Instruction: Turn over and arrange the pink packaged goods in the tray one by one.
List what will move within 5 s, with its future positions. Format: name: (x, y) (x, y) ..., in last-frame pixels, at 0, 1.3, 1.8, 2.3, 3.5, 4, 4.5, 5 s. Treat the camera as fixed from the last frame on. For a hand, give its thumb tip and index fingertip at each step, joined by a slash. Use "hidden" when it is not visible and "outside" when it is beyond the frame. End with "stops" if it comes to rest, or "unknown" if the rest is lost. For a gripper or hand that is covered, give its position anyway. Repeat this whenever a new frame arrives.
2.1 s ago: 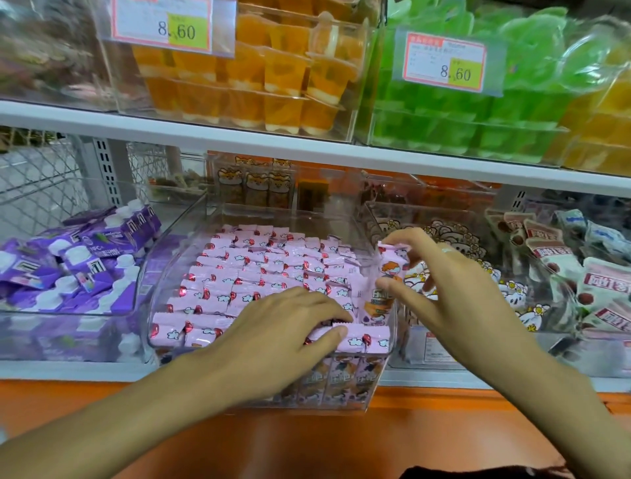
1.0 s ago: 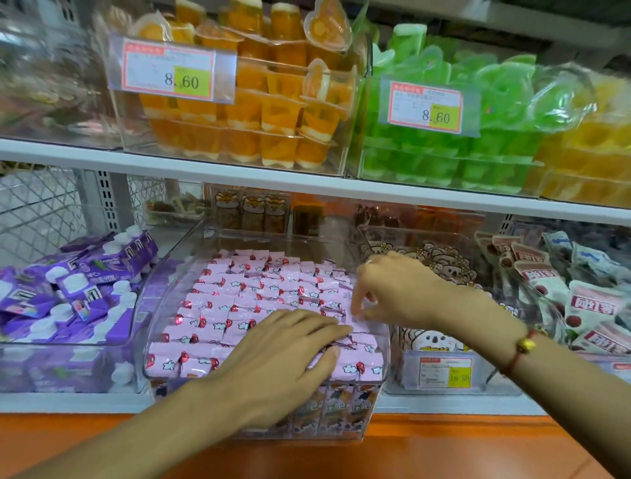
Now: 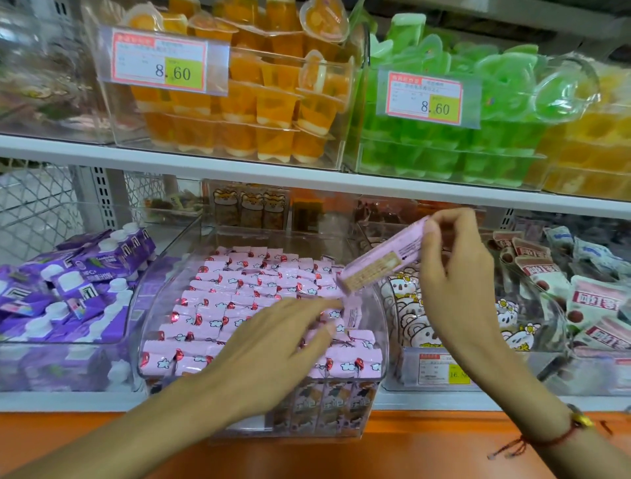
pink snack packet: (385, 257) (393, 266) (362, 302) (356, 321) stops
pink snack packet: hidden hidden hidden hidden (387, 252) (352, 265) (332, 284) (387, 256)
left hand: (343, 326)/(358, 292) (340, 342)/(346, 321) (337, 345)/(348, 321) (340, 336)/(346, 308) (345, 312)/(339, 289) (325, 281)/(335, 255) (326, 266)/(335, 270) (333, 324)/(351, 306)
right hand: (426, 222)/(421, 229) (391, 260)/(416, 229) (354, 296)/(351, 276) (376, 275)/(361, 271) (430, 221)/(427, 229) (395, 249)/(390, 253) (341, 293)/(328, 261) (399, 242)/(414, 229)

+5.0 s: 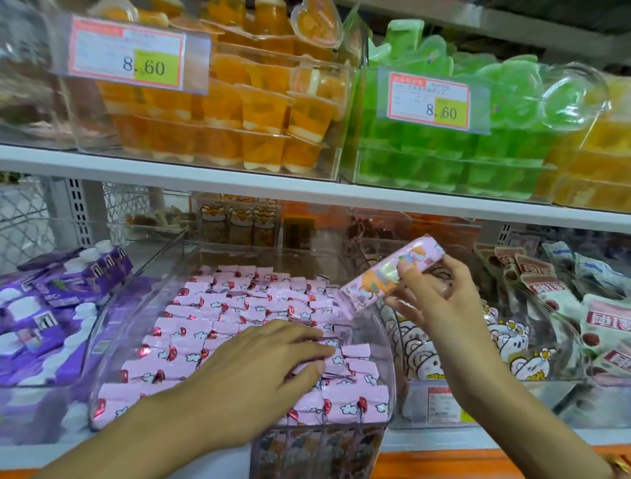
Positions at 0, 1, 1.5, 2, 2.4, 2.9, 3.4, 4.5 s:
pink snack packet: (389, 276) (351, 311) (353, 347) (350, 333) (350, 333) hidden hidden hidden
pink snack packet: hidden hidden hidden hidden hidden (350, 290) (355, 283) (310, 278)
left hand: (330, 356)/(349, 334) (330, 357)/(347, 337) (331, 358)/(347, 336) (339, 335)/(355, 310) (335, 343)/(352, 327) (332, 344)/(349, 321) (336, 321)/(349, 265) (303, 276)/(301, 251)
right hand: (403, 260)/(419, 245) (347, 318)/(344, 287) (341, 324)/(326, 318) (355, 289)/(347, 289) (336, 318)/(339, 294) (363, 251)/(359, 257) (403, 269)/(385, 270) (366, 313)/(371, 285)

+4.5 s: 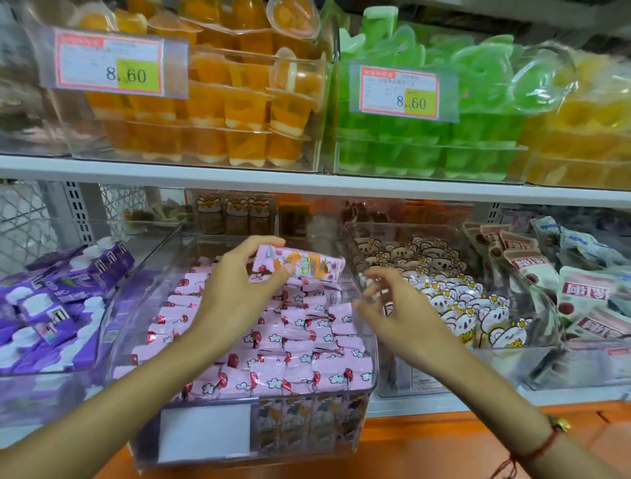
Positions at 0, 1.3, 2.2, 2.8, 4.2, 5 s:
pink snack packet: hidden hidden (316, 244) (305, 270) (336, 264) hidden
left hand: (292, 263)/(289, 240) (305, 271)/(314, 266) (295, 212)/(296, 217) (260, 249)/(273, 251) (294, 304)/(303, 290) (312, 281)/(326, 260)
right hand: (353, 294)/(357, 268) (320, 336)/(318, 328) (318, 337)/(315, 324) (323, 288)/(321, 257) (334, 270)/(338, 245) (352, 279)/(346, 265)

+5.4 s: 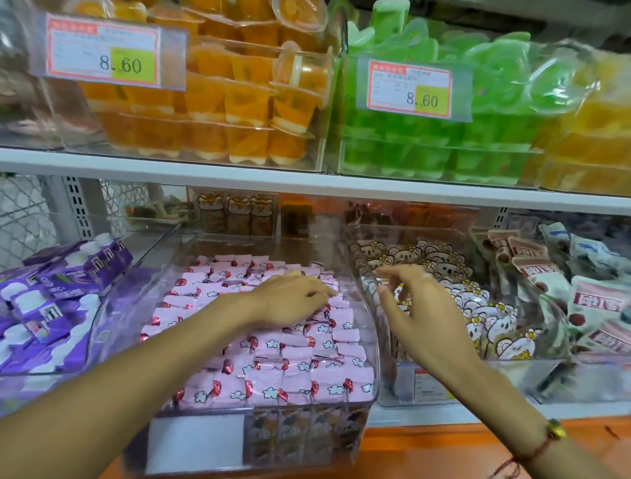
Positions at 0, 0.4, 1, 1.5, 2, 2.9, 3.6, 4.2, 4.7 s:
pink snack packet: hidden (330, 284) (307, 239) (314, 275) (326, 269) (325, 250) hidden hidden hidden
left hand: (327, 290)/(337, 290) (331, 279)/(331, 278) (278, 212)/(284, 216) (270, 251)/(280, 255) (296, 262)/(303, 264) (336, 262)/(318, 247) (321, 284)/(310, 299) (331, 278)/(327, 274) (294, 206)/(298, 212)
right hand: (380, 283)/(373, 266) (385, 293)/(373, 281) (388, 288)/(376, 279) (325, 280)/(325, 263) (342, 260)/(337, 256) (350, 300)/(348, 279) (377, 294)/(375, 279) (377, 300)/(376, 291) (381, 289)/(379, 283)

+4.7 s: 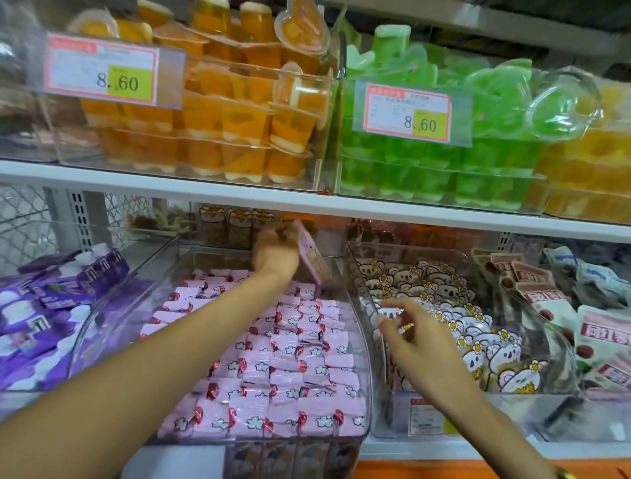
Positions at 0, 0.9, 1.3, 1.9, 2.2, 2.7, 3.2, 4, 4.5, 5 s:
pink snack packet: (312, 254) (337, 301) (342, 301) (290, 274) (300, 257) (330, 280) hidden hidden hidden hidden
pink snack packet: hidden hidden hidden hidden hidden hidden hidden (282, 244) (323, 305) (321, 286)
left hand: (292, 223)/(296, 229) (300, 289)/(315, 284) (312, 323)/(320, 304) (292, 273)/(277, 242) (310, 262)/(288, 239) (330, 285)/(326, 258) (303, 264)/(311, 260) (255, 214)/(256, 216) (278, 268)/(292, 277) (296, 278)/(302, 285)
right hand: (377, 312)/(375, 306) (364, 278)/(358, 297) (351, 289)/(342, 290) (362, 320)/(355, 302) (361, 325)/(349, 314) (362, 324)/(350, 314) (375, 315)/(368, 304) (376, 315)/(374, 309) (314, 315)/(323, 283) (359, 283)/(341, 278)

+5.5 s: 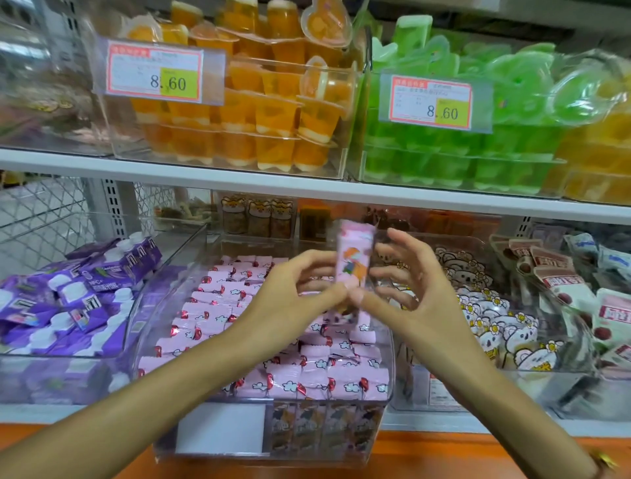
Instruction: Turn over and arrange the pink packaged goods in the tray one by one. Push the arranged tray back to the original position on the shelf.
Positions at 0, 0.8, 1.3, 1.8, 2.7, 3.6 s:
clear plastic tray of pink packets: (268, 348) (268, 348) (268, 348) (268, 348) (276, 332) (275, 321)
pink snack packet: (353, 269) (316, 241) hidden hidden hidden hidden
left hand: (358, 283)/(355, 256) (314, 240)/(305, 220) (331, 268)/(325, 276) (223, 252)/(230, 234) (172, 280)/(162, 297) (191, 299)/(211, 268)
right hand: (357, 293)/(380, 235) (370, 303)/(373, 279) (381, 313)/(375, 300) (373, 312)/(377, 306) (387, 297)/(382, 302) (322, 364)/(312, 323)

